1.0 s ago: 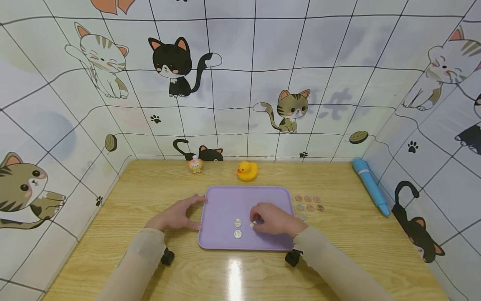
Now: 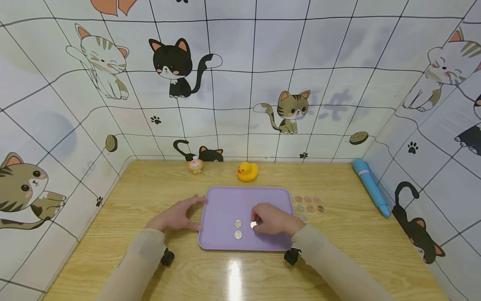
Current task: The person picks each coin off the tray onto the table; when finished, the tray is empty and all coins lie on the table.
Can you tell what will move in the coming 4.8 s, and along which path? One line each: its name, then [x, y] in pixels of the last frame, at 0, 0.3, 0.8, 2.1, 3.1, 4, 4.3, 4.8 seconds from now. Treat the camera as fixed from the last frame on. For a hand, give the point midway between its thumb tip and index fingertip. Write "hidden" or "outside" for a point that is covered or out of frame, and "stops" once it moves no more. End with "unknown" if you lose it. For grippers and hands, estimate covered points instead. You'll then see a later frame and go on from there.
silver coin: [253, 224] [255, 224] [255, 223] [261, 219] [288, 213] [312, 217] stops
right hand: [258, 226] [259, 226] [258, 224] [264, 220] [290, 213] [314, 216] [316, 219] [315, 219]

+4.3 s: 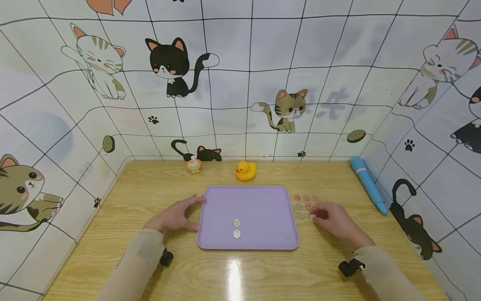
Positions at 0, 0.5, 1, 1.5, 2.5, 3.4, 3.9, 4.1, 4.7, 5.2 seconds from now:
right hand: [314, 217] [314, 217] [315, 218] [314, 217] [302, 208] [252, 220] [239, 224] [239, 225] [242, 224] [243, 224]

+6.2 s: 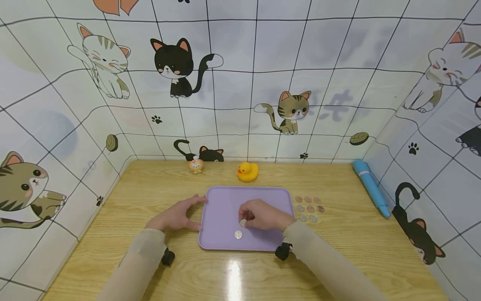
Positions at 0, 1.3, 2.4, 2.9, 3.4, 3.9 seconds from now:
silver coin: [243, 222] [270, 213] [321, 217] [325, 219] stops
right hand: [246, 224] [272, 214] [323, 215] [326, 220] stops

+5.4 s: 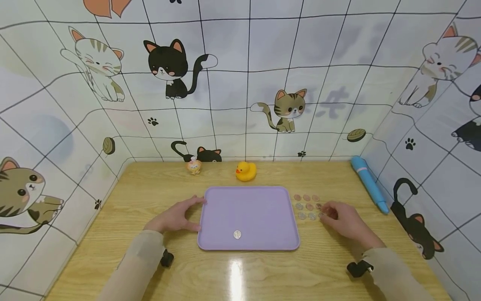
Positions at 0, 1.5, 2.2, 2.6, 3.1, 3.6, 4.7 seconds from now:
silver coin: [237, 234] [237, 234] [236, 234] [237, 234] [238, 231] [244, 224] [293, 214]
right hand: [323, 214] [237, 235] [240, 235] [240, 235] [241, 233] [247, 226] [295, 214]

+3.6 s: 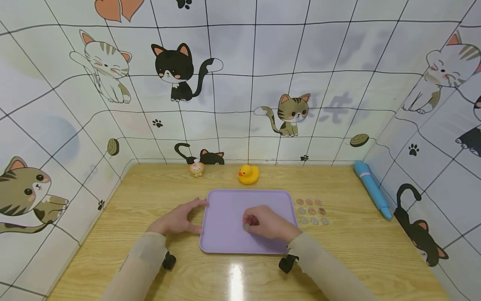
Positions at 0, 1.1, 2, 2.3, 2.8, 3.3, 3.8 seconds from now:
silver coin: [247, 227] [295, 218] [311, 232] [310, 231] stops
right hand: [249, 229] [298, 218] [312, 231] stops

